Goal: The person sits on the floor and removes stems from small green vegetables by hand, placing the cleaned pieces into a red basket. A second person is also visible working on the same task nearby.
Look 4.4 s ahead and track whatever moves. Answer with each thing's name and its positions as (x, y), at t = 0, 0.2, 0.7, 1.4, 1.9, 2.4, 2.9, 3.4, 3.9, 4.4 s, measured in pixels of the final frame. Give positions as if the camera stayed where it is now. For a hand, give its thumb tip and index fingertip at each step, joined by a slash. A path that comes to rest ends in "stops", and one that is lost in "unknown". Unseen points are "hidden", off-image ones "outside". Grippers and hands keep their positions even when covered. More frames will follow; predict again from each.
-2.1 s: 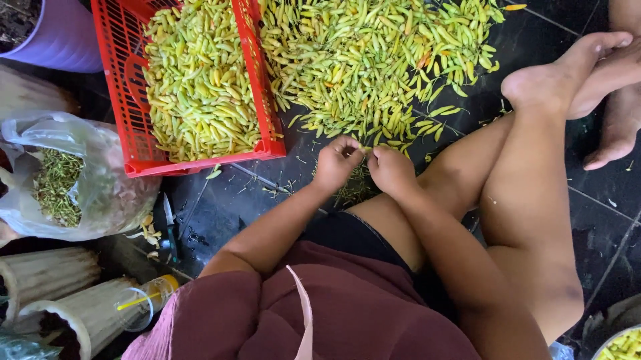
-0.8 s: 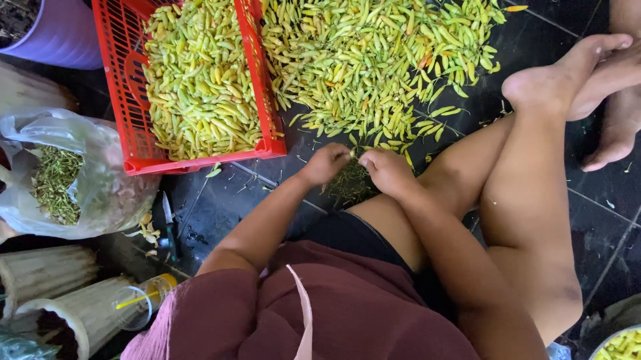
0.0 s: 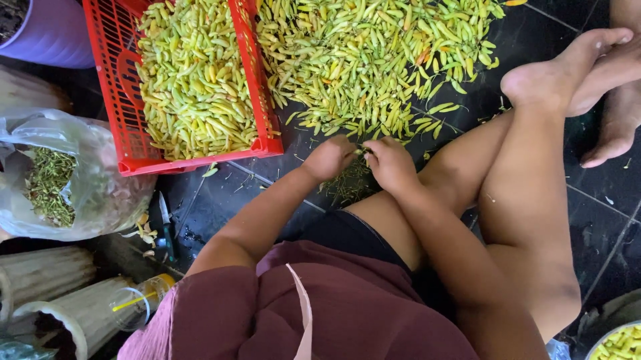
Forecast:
left hand: (356, 156)/(354, 153) (358, 159)/(363, 157) (336, 143)/(344, 141) (363, 155)/(364, 153) (336, 136)/(339, 135) (316, 143)/(321, 143) (347, 156)/(344, 158) (349, 165)/(353, 160) (369, 141)/(368, 140) (365, 150)/(361, 150)
right hand: (368, 154)/(366, 144) (367, 154)/(370, 156) (366, 158)/(368, 156) (367, 157)/(366, 152) (376, 150)/(381, 150) (368, 156)/(372, 154) (366, 160)/(368, 155) (363, 159)/(361, 163) (379, 148)/(384, 151) (371, 155)/(374, 152)

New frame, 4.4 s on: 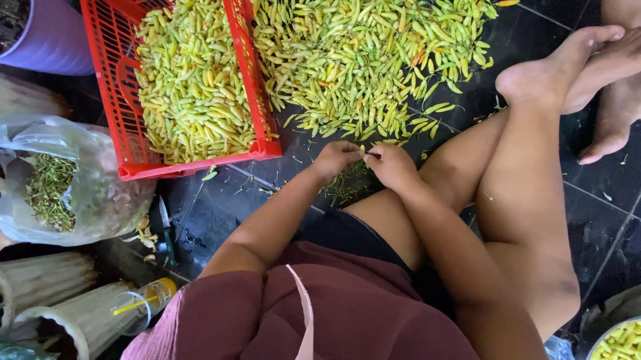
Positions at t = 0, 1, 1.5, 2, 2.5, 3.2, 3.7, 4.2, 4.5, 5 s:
small green chili pepper: (363, 149) (374, 142) hidden hidden hidden hidden hidden hidden hidden hidden
yellow-green chili pepper: hidden hidden hidden hidden hidden hidden (375, 144) (373, 145) (340, 142) hidden
left hand: (361, 152)/(358, 152) (367, 138)/(366, 138) (363, 130)/(365, 131) (379, 152)/(374, 151) (367, 140)/(370, 142) (361, 137)/(360, 136) (372, 136)/(368, 136) (380, 146)/(376, 143) (342, 130)/(345, 134) (358, 154)/(357, 153)
right hand: (367, 156)/(371, 153) (378, 147)/(379, 155) (393, 139)/(392, 143) (393, 136)/(394, 137) (372, 150)/(372, 148) (368, 162)/(374, 164) (372, 151)/(378, 151) (375, 149)/(379, 154) (370, 156)/(374, 156) (371, 153)/(370, 147)

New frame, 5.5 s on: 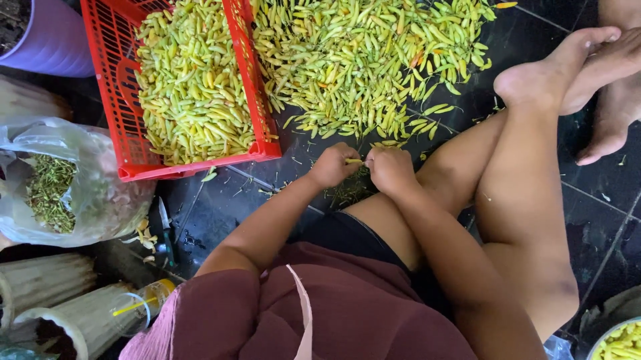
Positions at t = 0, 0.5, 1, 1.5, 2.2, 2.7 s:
small yellow chili pepper: (354, 161) (349, 163) (340, 144) hidden hidden hidden
left hand: (360, 163)/(361, 161) (355, 165)/(350, 165) (346, 150)/(344, 145) (346, 135)/(345, 113) (380, 154)/(383, 151) (370, 154)/(371, 149)
right hand: (367, 160)/(375, 166) (363, 162)/(368, 166) (369, 161)/(375, 162) (408, 137)/(400, 134) (423, 132)/(420, 130) (394, 147)/(396, 144)

